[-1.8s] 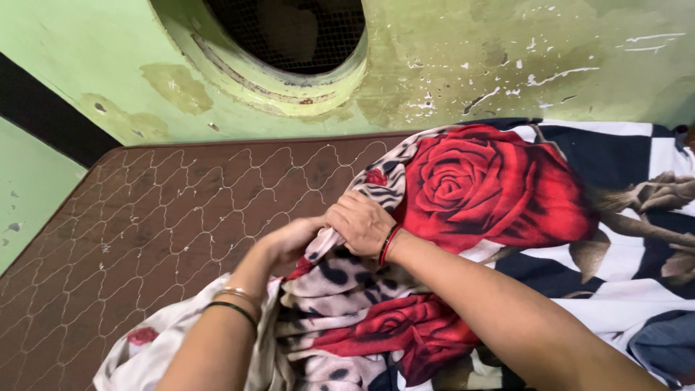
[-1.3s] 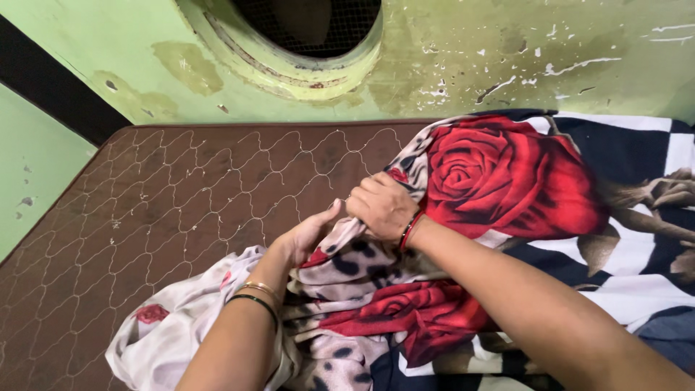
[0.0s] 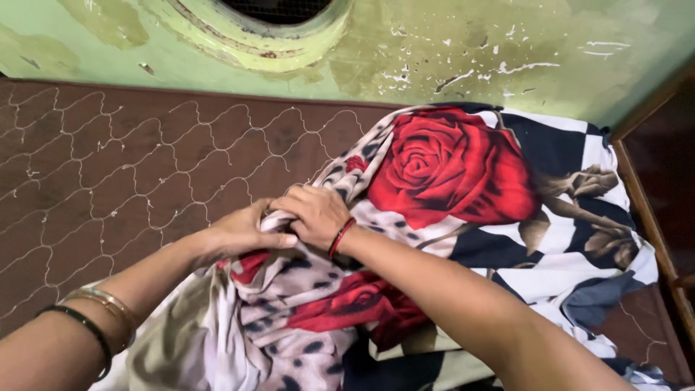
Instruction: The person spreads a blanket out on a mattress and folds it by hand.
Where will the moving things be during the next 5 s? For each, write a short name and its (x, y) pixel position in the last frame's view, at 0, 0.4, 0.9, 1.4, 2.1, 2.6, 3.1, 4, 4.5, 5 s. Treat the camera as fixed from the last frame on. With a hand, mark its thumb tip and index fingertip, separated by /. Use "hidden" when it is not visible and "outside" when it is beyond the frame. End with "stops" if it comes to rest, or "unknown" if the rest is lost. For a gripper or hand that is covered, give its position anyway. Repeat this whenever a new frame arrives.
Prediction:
rose-patterned blanket: (402, 255) (395, 248) (391, 245) (382, 243) (378, 242) (378, 238) (378, 242) (351, 242) (367, 237) (378, 246)
left hand: (294, 237)/(284, 206) (284, 215)/(302, 234) (298, 205)/(304, 208) (293, 212)/(305, 213) (270, 209)/(275, 213) (270, 157)/(269, 150) (240, 238)/(219, 233) outside (53, 147)/(53, 146) (277, 222)/(279, 150)
right hand: (293, 217)/(275, 205) (302, 196)/(298, 181) (307, 193)/(301, 176) (320, 188)/(314, 170) (322, 195)/(313, 179) (317, 181)/(310, 138) (364, 139)/(363, 136) (321, 220)/(304, 210) (314, 140)/(314, 134) (268, 150)/(266, 144)

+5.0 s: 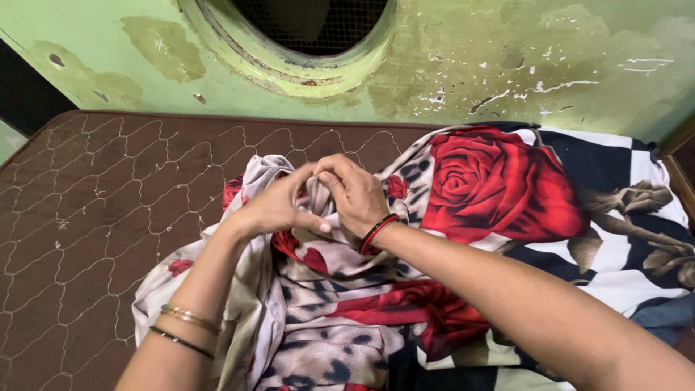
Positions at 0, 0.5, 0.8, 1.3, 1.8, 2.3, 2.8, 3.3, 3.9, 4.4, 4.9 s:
rose-patterned blanket: (418, 266) (416, 265) (411, 261) (393, 267) (398, 261) (396, 257) (392, 266) (393, 258) (395, 250) (400, 246) (397, 268)
left hand: (326, 238)/(329, 174) (283, 203)/(284, 204) (290, 216)/(293, 203) (305, 198)/(318, 164) (318, 162)/(320, 148) (305, 192)/(300, 187) (309, 140)/(315, 129) (294, 188)/(298, 182) (151, 115)/(177, 101) (244, 167)/(250, 161) (293, 158)/(280, 171)
right hand: (323, 173)/(321, 168) (323, 203)/(330, 182) (365, 141)/(356, 127) (331, 165)/(333, 150) (343, 158)/(346, 147) (403, 106)/(406, 109) (315, 147)/(307, 112) (324, 98)/(319, 100) (331, 63)/(322, 67) (394, 28)/(377, 33) (279, 180)/(286, 167)

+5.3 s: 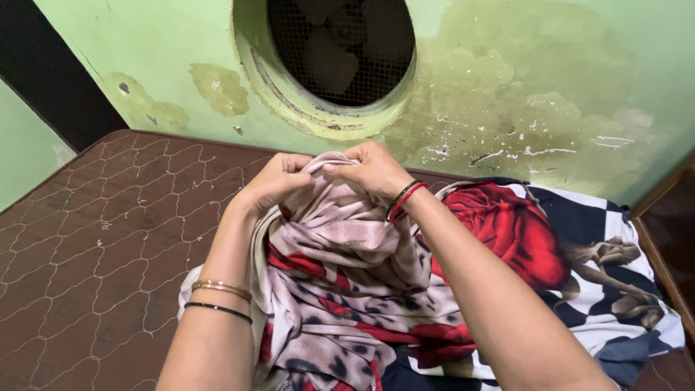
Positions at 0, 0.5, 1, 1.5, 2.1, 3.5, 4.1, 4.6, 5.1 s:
rose-patterned blanket: (413, 282) (413, 282) (409, 279) (406, 273) (403, 270) (421, 276) (420, 274) (410, 262) (415, 266)
left hand: (311, 181)/(313, 185) (279, 185)/(283, 192) (250, 195)/(265, 181) (193, 153)/(209, 134) (205, 121)/(218, 109) (317, 190)/(305, 189) (254, 218)/(264, 212) (128, 115)/(132, 114) (232, 165)/(238, 156)
right hand: (328, 171)/(331, 179) (329, 158)/(336, 164) (334, 130)/(365, 146) (357, 123)/(362, 138) (377, 111)/(381, 130) (366, 158)/(368, 156) (366, 147)/(372, 143) (359, 143)/(367, 139) (369, 143)/(378, 109)

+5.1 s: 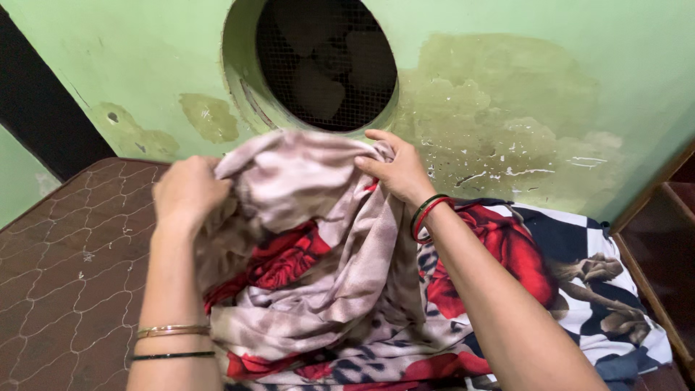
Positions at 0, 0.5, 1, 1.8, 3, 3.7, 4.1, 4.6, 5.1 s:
rose-patterned blanket: (402, 282) (396, 293) (394, 286) (395, 288) (387, 274) (388, 280) (392, 291) (399, 294) (400, 291)
left hand: (223, 183)/(229, 174) (321, 185)/(327, 165) (210, 208)/(211, 204) (321, 171)/(328, 160) (162, 172)/(162, 169) (274, 162)/(275, 160) (348, 170)/(335, 169) (345, 193)/(349, 181) (272, 226)/(266, 222)
right hand: (356, 162)/(365, 131) (342, 179)/(336, 171) (363, 152)/(356, 145) (384, 153)/(375, 138) (435, 108)/(414, 107) (463, 106)/(442, 103) (366, 176)/(359, 156) (385, 166)/(377, 160) (393, 151)/(386, 141)

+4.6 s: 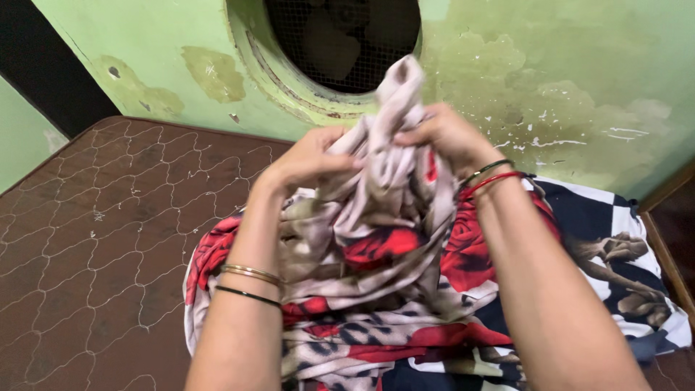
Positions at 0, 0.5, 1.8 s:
left hand: (357, 166)/(361, 153) (280, 201)/(274, 196) (207, 204)/(201, 202)
right hand: (400, 136)/(390, 130) (408, 120)/(401, 108) (403, 132)/(393, 125)

